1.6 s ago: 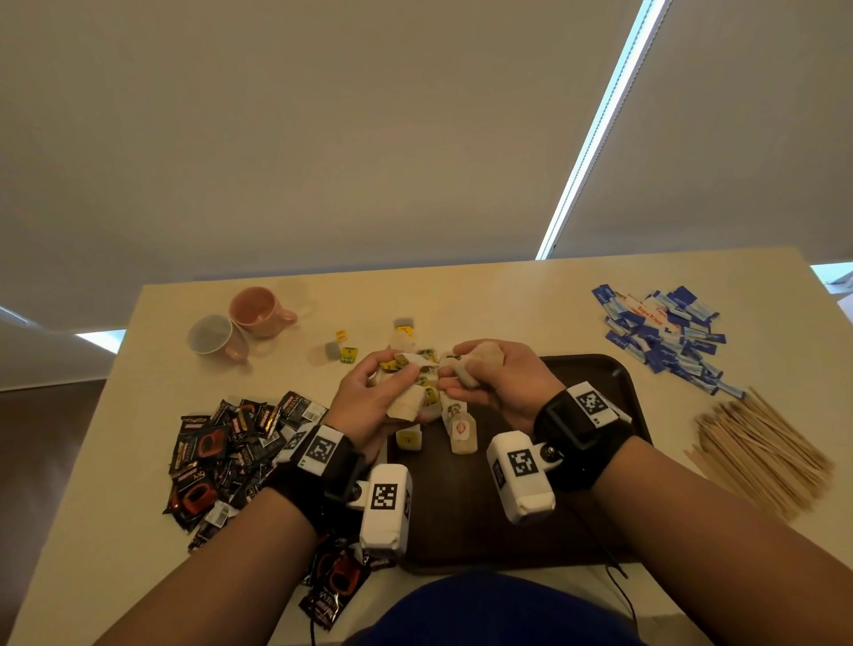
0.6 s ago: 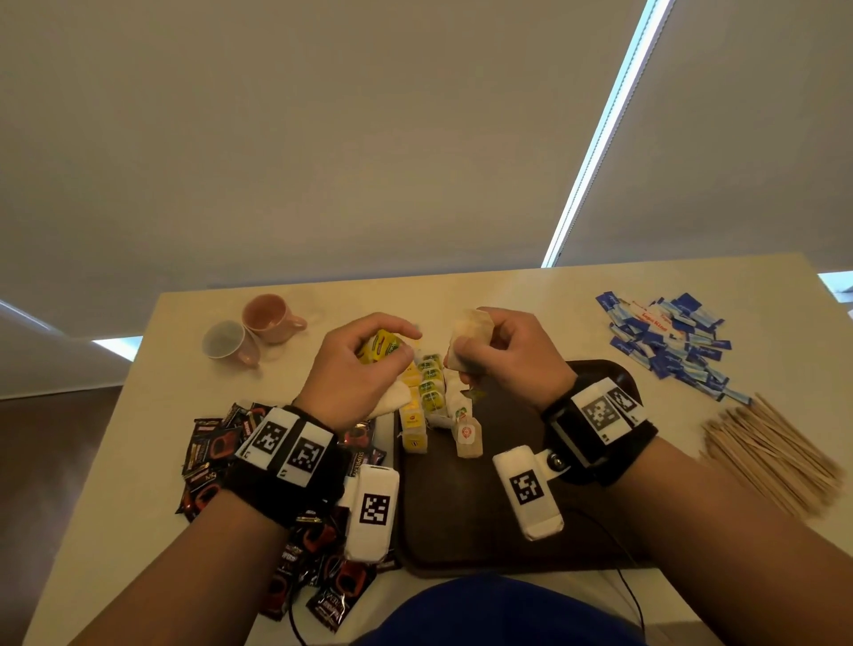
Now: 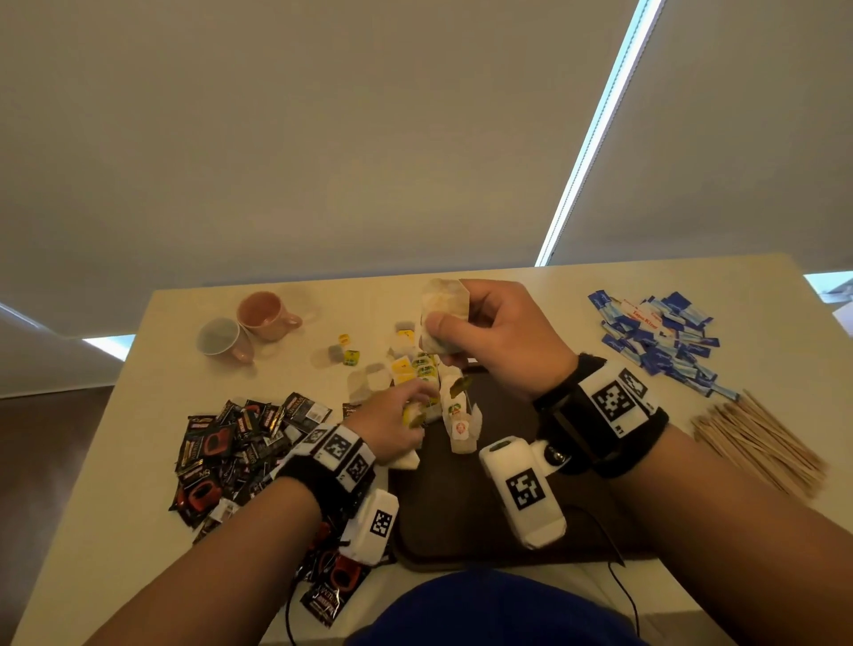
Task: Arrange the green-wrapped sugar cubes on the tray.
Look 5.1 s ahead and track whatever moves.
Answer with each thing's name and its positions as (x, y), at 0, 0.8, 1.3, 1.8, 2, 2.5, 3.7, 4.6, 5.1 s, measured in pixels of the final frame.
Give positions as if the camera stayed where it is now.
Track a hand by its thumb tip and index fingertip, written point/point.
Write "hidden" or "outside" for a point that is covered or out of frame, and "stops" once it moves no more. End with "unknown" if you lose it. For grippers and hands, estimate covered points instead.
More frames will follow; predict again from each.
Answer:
bunch of tea bags: (413, 418) (382, 376) (362, 316) (380, 300) (380, 324) (386, 346) (390, 346) (378, 334) (374, 337)
tea bag with green tag: (443, 309) (499, 288) (511, 330) (454, 358) (455, 359) (462, 352) (478, 345) (484, 345) (494, 338)
left hand: (424, 431)/(444, 396) (411, 377)/(409, 347) (397, 306)/(400, 320) (421, 294)/(422, 306) (428, 337)/(416, 331) (425, 350)/(420, 347) (434, 352)/(423, 354) (421, 334)/(416, 326) (412, 335)/(408, 334)
right hand: (434, 315)/(429, 322) (485, 295)/(477, 292) (496, 331)/(481, 334) (428, 363)/(426, 355) (428, 370)/(429, 361) (438, 357)/(431, 351) (444, 345)/(436, 338) (438, 342)/(433, 331) (450, 335)/(446, 320)

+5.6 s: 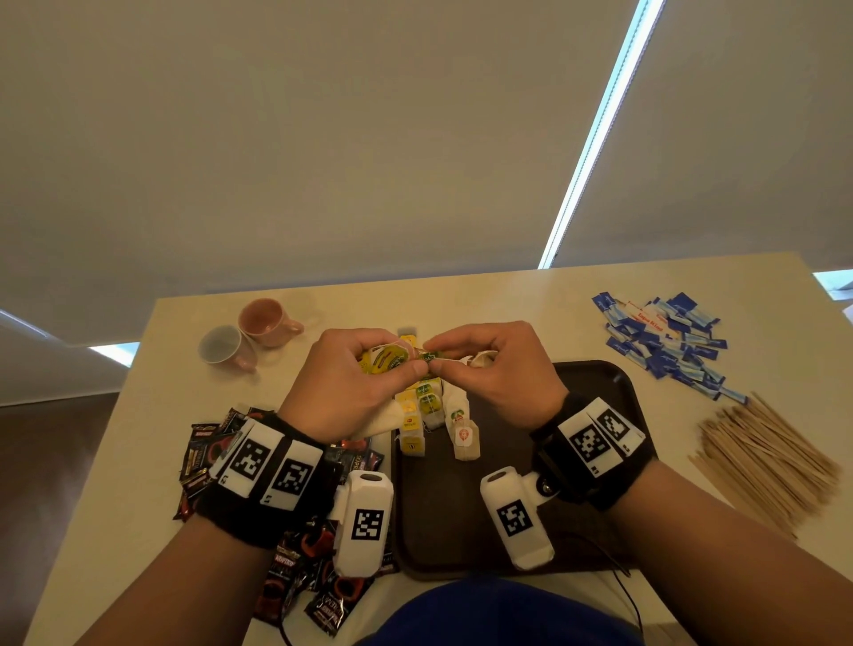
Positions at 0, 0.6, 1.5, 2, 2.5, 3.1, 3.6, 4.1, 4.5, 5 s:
bunch of tea bags: (386, 360) (356, 351) (368, 352) (367, 342) (375, 325) (383, 302) (387, 309) (398, 365) (389, 353) (389, 351)
tea bag with green tag: (481, 358) (484, 363) (454, 355) (443, 351) (438, 331) (438, 321) (451, 334) (448, 393) (437, 377) (437, 376)
left hand: (425, 361)/(421, 361) (408, 330)/(393, 354) (409, 347)/(416, 345) (413, 339)/(417, 335) (422, 321)/(427, 323) (426, 304)/(426, 307) (434, 317)/(434, 318) (438, 378)/(438, 380) (431, 365)/(429, 371) (428, 362)/(429, 366)
right hand: (432, 359)/(426, 340) (479, 307)/(448, 318) (442, 342)/(440, 345) (444, 332)/(430, 334) (423, 355)/(417, 320) (433, 400)/(411, 386) (438, 401)/(438, 394) (451, 324)/(439, 311) (454, 342)/(444, 344) (461, 360)/(449, 349)

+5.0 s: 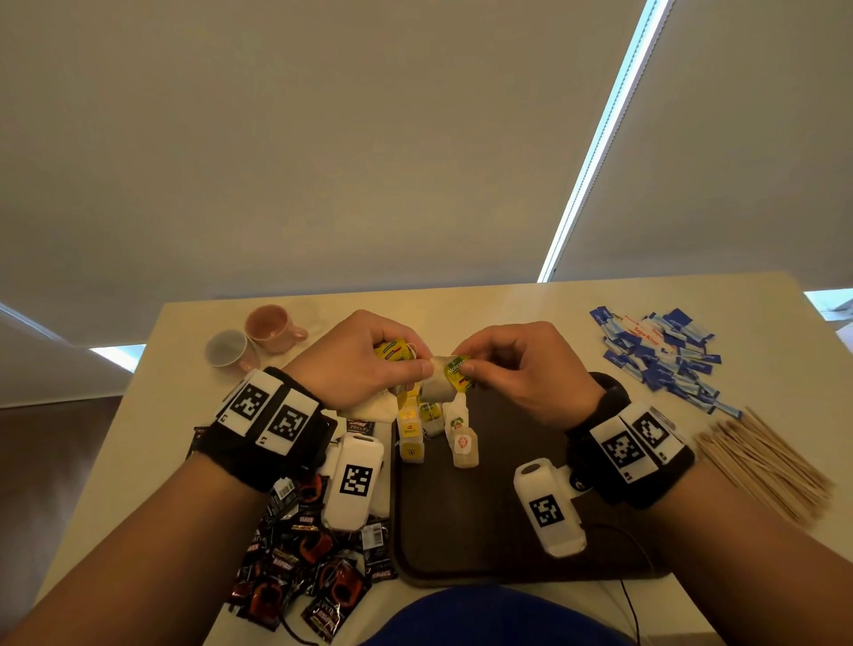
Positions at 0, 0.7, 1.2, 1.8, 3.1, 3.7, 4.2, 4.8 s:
bunch of tea bags: (395, 353) (391, 354) (392, 358) (377, 366) (391, 371) (400, 380) (394, 376) (381, 361)
tea bag with green tag: (440, 378) (440, 374) (438, 374) (433, 387) (433, 419) stops
tea bag with yellow tag: hidden hidden hidden hidden hidden hidden (434, 379) (450, 354)
left hand: (432, 365)/(432, 369) (430, 363)/(430, 366) (431, 369)/(429, 370) (413, 370)/(415, 367) (424, 372)/(417, 373) (437, 394)/(429, 359) (438, 379)/(430, 354) (402, 365)/(412, 356)
right hand: (463, 363)/(452, 353) (452, 361)/(458, 354) (448, 366)/(451, 358) (439, 382)/(434, 381) (438, 399)/(436, 394) (420, 374)/(421, 370) (439, 358)/(441, 360) (459, 346)/(461, 347)

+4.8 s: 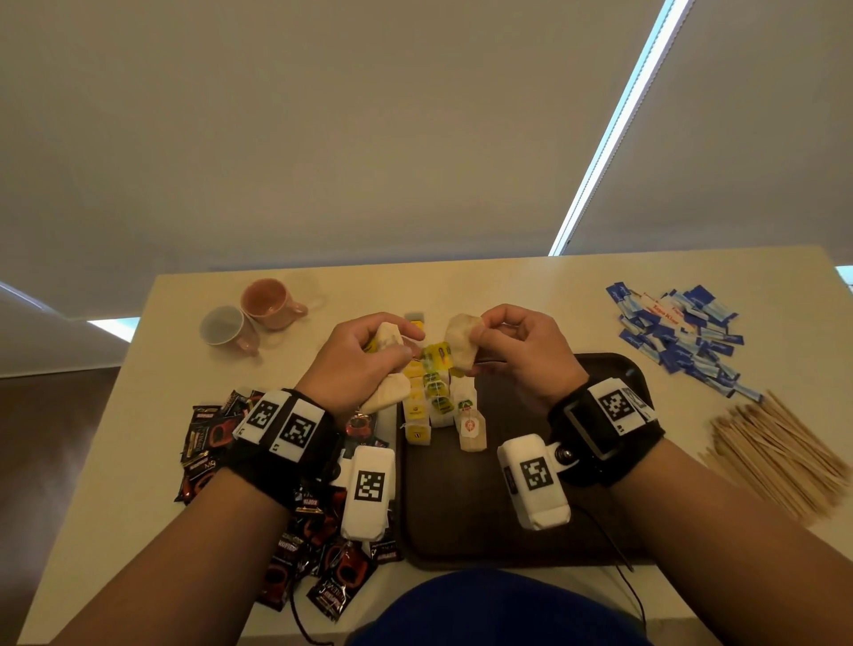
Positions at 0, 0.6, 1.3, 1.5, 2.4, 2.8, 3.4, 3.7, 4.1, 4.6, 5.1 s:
bunch of tea bags: (386, 346) (401, 342) (391, 340) (384, 332) (387, 290) (390, 286) (396, 326) (394, 353) (392, 346) stops
tea bag with yellow tag: (462, 340) (438, 335) (440, 334) (450, 344) (443, 302) (448, 300) (454, 353) (446, 375) (444, 360) (441, 366) (439, 366)
left hand: (410, 351)/(421, 342) (437, 337)/(442, 332) (421, 336)/(438, 336) (421, 326)/(425, 316) (427, 286)/(429, 293) (431, 282)/(431, 289) (438, 338)/(441, 341) (434, 361)/(434, 368) (429, 350)/(429, 359) stops
right hand: (472, 331)/(474, 332) (440, 327)/(448, 326) (442, 332)/(442, 324) (454, 329)/(447, 326) (440, 364)/(429, 382) (441, 398)/(417, 373) (447, 358)/(447, 368) (452, 324)/(443, 317) (452, 332)/(442, 332) (466, 355)/(453, 344) (457, 360)/(455, 354)

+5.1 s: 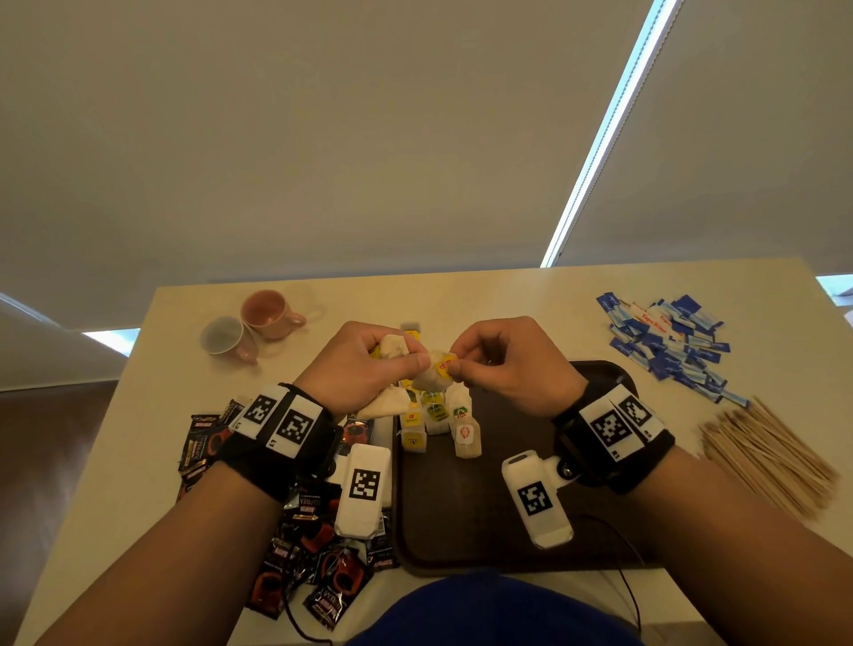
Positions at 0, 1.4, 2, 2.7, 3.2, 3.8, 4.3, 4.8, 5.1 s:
bunch of tea bags: (392, 349) (376, 370) (373, 371) (412, 366) (417, 382) (384, 382) (399, 386) (430, 356) (406, 340)
tea bag with yellow tag: (433, 370) (417, 452) (410, 446) stops
tea bag with green tag: hidden hidden hidden (418, 392) (439, 396) (483, 355) (485, 369) (464, 345) (449, 329)
left hand: (427, 358)/(427, 361) (408, 377)/(401, 375) (406, 378)/(398, 375) (417, 324)/(430, 361) (423, 374)/(440, 364) (390, 355)/(400, 355) (419, 342)/(421, 340) (472, 350)/(468, 353) (447, 319)/(440, 359)
right hand: (450, 363)/(448, 358) (424, 446)/(424, 443) (416, 431)/(430, 441) (415, 386)/(427, 404) (448, 384)/(450, 383) (496, 343)/(490, 334) (485, 344)/(482, 340) (473, 316)/(461, 335) (454, 347)/(463, 318)

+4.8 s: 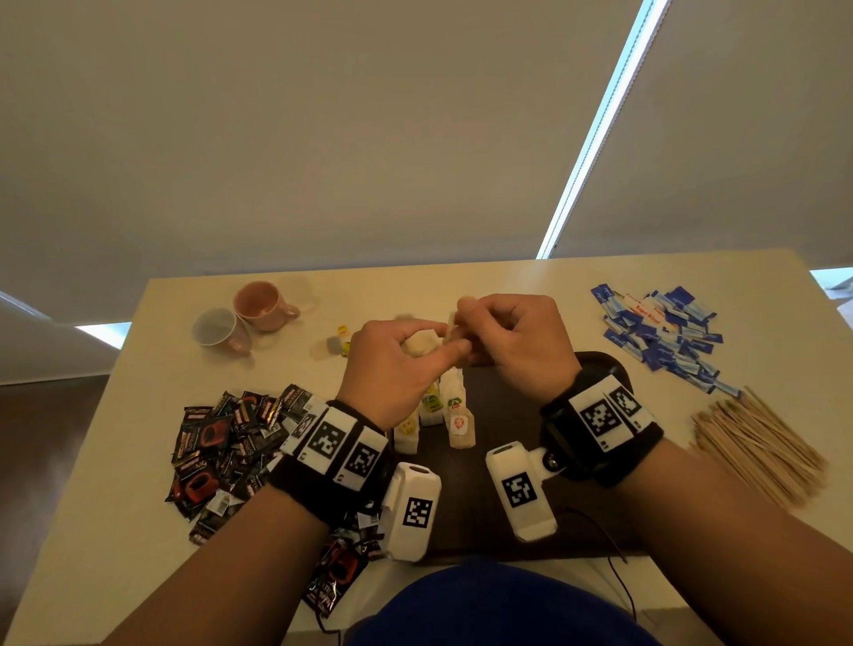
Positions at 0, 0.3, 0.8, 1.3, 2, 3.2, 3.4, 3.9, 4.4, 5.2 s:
bunch of tea bags: (421, 344) (397, 327) (394, 309) (390, 298) (393, 332) (394, 340) (397, 340) (395, 341) (391, 339) (371, 352)
tea bag with green tag: (456, 333) (440, 316) (453, 312) (450, 295) (453, 340) (445, 347) (447, 346) (444, 342) (445, 341) (431, 430)
left hand: (464, 337)/(459, 340) (438, 307)/(431, 347) (432, 297)/(438, 316) (428, 284)/(435, 303) (432, 328)/(437, 343) (428, 333)/(435, 349) (432, 332)/(439, 346) (433, 333)/(436, 350) (427, 335)/(426, 354) (404, 345)/(408, 354)
right hand: (464, 303)/(453, 323) (446, 335)/(455, 306) (442, 357)/(444, 333) (445, 395)/(425, 380) (462, 334)/(452, 329) (473, 339)/(472, 334) (470, 334)/(471, 332) (455, 337)/(460, 333) (457, 336)/(463, 330) (431, 421)/(429, 414)

